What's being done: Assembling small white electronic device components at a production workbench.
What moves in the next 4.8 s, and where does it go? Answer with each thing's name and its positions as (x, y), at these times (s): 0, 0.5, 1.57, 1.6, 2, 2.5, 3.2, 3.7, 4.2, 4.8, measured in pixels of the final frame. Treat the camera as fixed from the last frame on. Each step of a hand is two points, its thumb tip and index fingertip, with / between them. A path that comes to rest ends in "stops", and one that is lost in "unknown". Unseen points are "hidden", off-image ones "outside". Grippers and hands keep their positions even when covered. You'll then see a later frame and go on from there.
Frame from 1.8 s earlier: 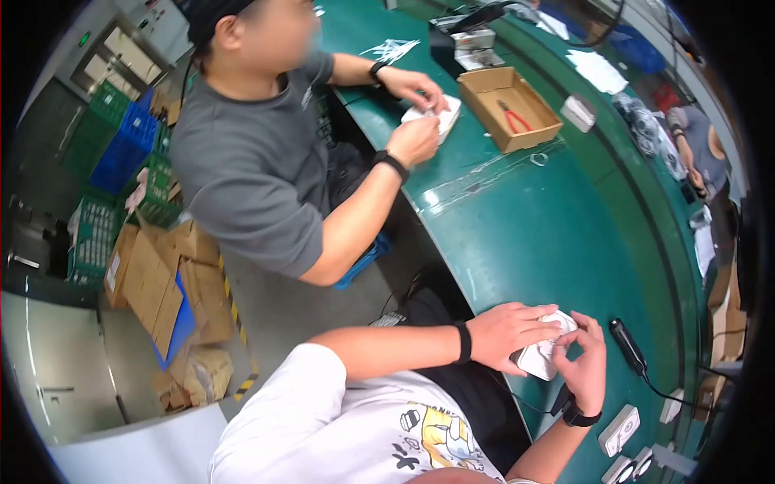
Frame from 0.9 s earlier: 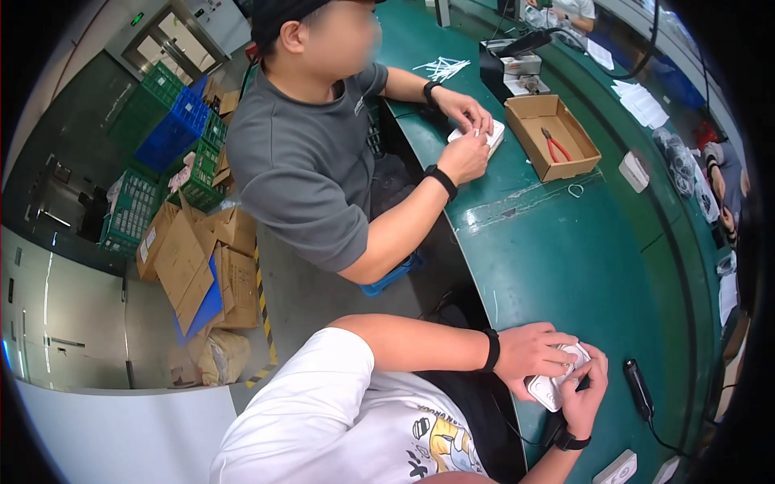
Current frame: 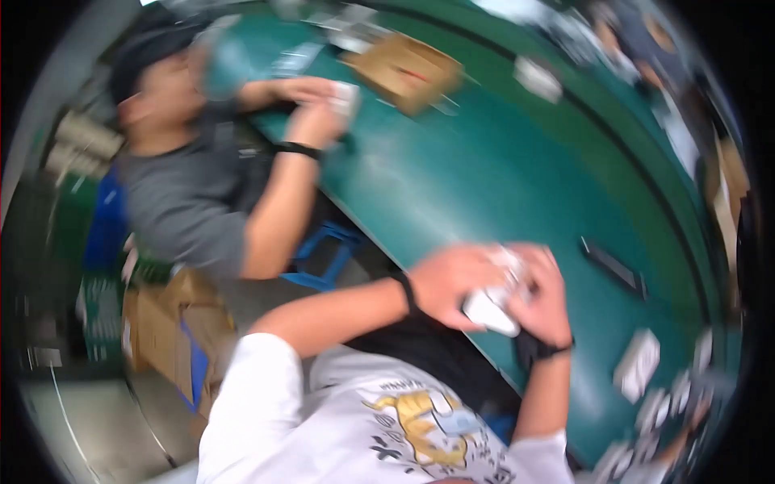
white square CD-player-style device: (496, 293) (508, 290) (495, 269) (494, 269) (495, 268) (496, 267) (480, 269) (553, 282) (623, 338) (623, 338)
white square CD-player-style device: (339, 103) (339, 103) (339, 103) (339, 103) (339, 103) (339, 103) (339, 103) (339, 103) (504, 237) (500, 276)
left hand: (480, 324)/(502, 282) (474, 313)/(502, 279) (480, 276)/(481, 268) (480, 275)/(481, 268) (481, 268)/(477, 270) (483, 269)/(481, 267) (457, 304)/(461, 252) (494, 309)/(501, 261) (485, 255)/(498, 215) (482, 267)/(487, 242)
right hand: (506, 292)/(508, 266) (510, 287)/(516, 284) (507, 268)/(517, 272) (507, 268)/(516, 273) (506, 269)/(515, 275) (506, 269)/(515, 275) (491, 268)/(515, 277) (517, 300)/(531, 294) (575, 326)/(591, 310) (500, 265)/(512, 251)

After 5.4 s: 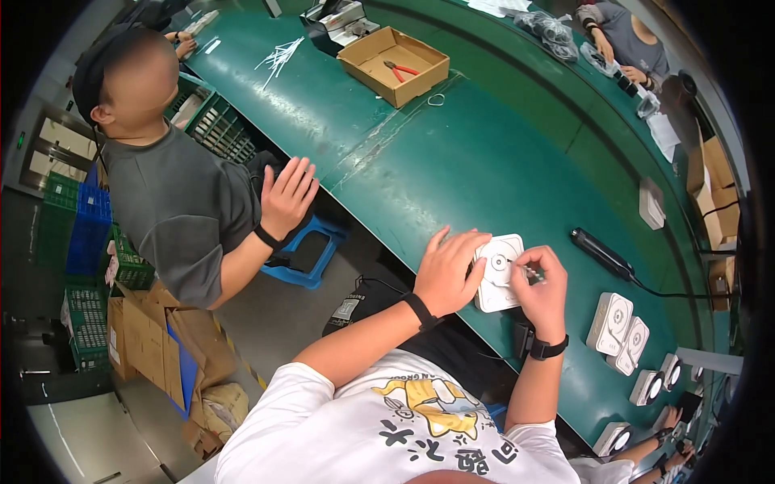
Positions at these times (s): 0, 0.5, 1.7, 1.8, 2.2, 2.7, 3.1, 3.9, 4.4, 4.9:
left hand: (481, 261)/(487, 238) (483, 263)/(488, 239) (476, 264)/(483, 239) (474, 264)/(482, 239) (474, 261)/(481, 238) (474, 262)/(471, 250) (474, 283)/(471, 277) (477, 310)/(493, 254) (470, 311)/(490, 273) (467, 307)/(487, 272)
right hand: (515, 265)/(522, 264) (513, 264)/(521, 256) (505, 268)/(513, 265) (505, 267)/(513, 264) (505, 264)/(512, 252) (508, 275)/(500, 254) (503, 278)/(497, 258) (494, 284)/(502, 281) (506, 277)/(511, 269) (500, 277)/(507, 264)

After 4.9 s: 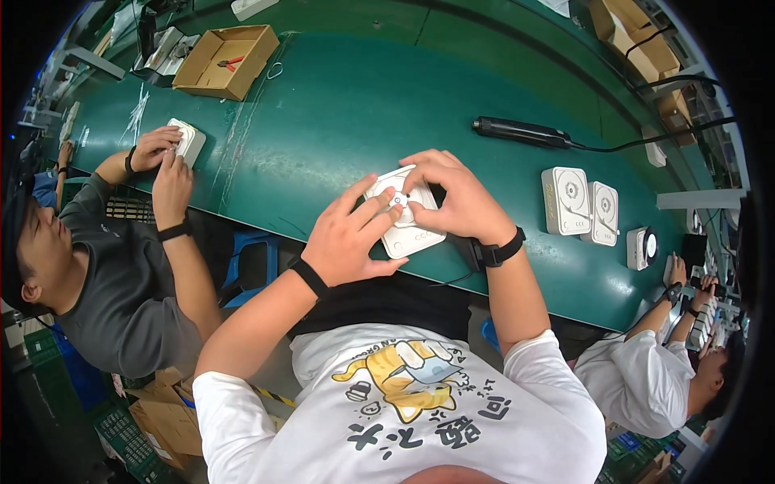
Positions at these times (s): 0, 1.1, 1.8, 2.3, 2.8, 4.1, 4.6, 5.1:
white square CD-player-style device: (403, 211) (381, 203) (374, 207) (437, 207) (551, 204) (572, 212) stops
white square CD-player-style device: (185, 142) (185, 142) (185, 142) (185, 142) (185, 142) (185, 142) (185, 142) (393, 139)
left hand: (397, 254)/(398, 212) (374, 213)/(375, 206) (376, 204)/(374, 172) (375, 207)/(370, 186) (388, 222)/(388, 208) (401, 227)/(401, 205) (396, 160)/(372, 122) (383, 203)/(382, 165)
right hand: (415, 210)/(415, 194) (395, 210)/(427, 207) (402, 208)/(424, 202) (420, 224)/(415, 198) (551, 217)/(543, 198) (438, 192)/(446, 184) (435, 191)/(448, 188) (435, 180)/(438, 177)

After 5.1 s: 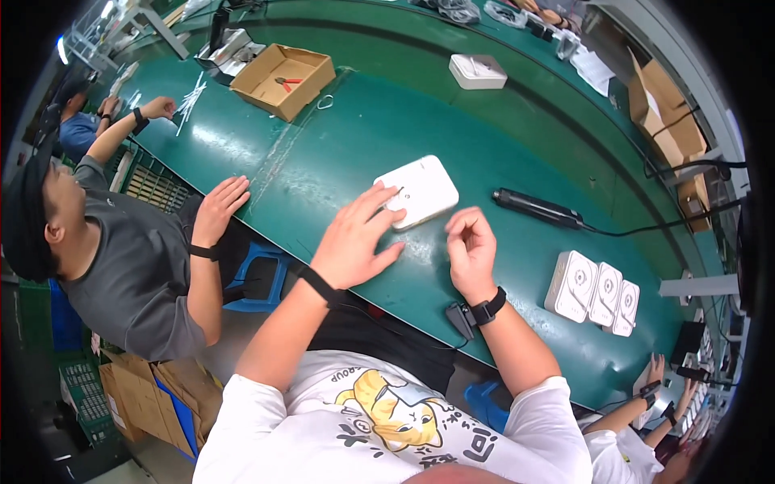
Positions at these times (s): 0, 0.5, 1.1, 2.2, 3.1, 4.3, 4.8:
white square CD-player-style device: (418, 192) (416, 218) (422, 254) (425, 259) (427, 258) (422, 260) (420, 258)
left hand: (396, 250)/(402, 214) (387, 235)/(388, 212) (407, 248)/(422, 229) (409, 251)/(417, 233) (400, 246)/(409, 232) (428, 241)/(423, 230) (405, 243)/(398, 235)
right hand: (448, 238)/(452, 236) (439, 231)/(440, 213) (435, 229)/(442, 221) (439, 248)/(447, 241) (433, 252)/(438, 243) (428, 245)/(432, 217) (436, 251)/(428, 242)

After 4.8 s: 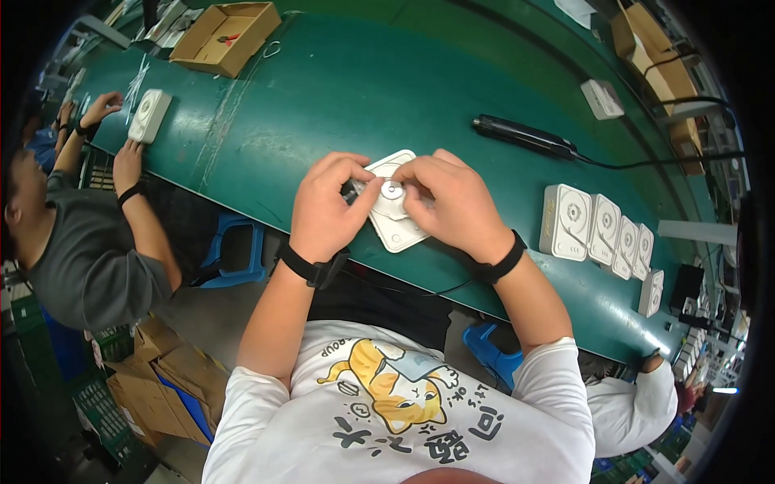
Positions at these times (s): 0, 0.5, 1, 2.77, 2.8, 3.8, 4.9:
white square CD-player-style device: (395, 200) (395, 198) (393, 199) (400, 200) (400, 201) (399, 201) (369, 192)
left hand: (375, 184)/(365, 176) (373, 196)/(368, 191) (390, 239)/(385, 212) (390, 250)/(397, 201) (391, 250)/(397, 201) (395, 199)/(387, 159) (361, 202)/(360, 199)
right hand: (412, 189)/(401, 180) (413, 186)/(392, 172) (409, 194)/(389, 184) (413, 196)/(411, 185) (413, 197)/(410, 185) (411, 195)/(411, 186) (391, 192)/(398, 177)

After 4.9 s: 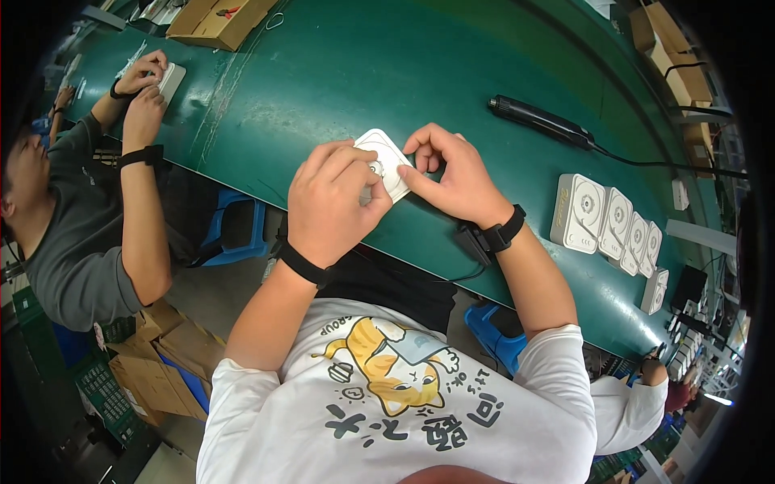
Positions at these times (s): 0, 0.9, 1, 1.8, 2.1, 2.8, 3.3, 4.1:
white square CD-player-style device: (379, 171) (369, 182) (370, 177) (387, 169) (404, 158) (445, 168) (504, 168) (563, 206)
left hand: (371, 180)/(369, 178) (387, 181)/(388, 137) (390, 176)/(392, 132) (405, 159)/(398, 118) (416, 155)/(396, 113) (371, 185)/(387, 146) (364, 190)/(381, 161) (382, 199)/(390, 187)
right hand: (401, 171)/(410, 156) (413, 167)/(420, 153) (416, 161)/(421, 148) (423, 153)/(430, 144) (421, 156)/(424, 141) (416, 201)/(412, 150) (461, 179)/(463, 140) (396, 177)/(392, 171)

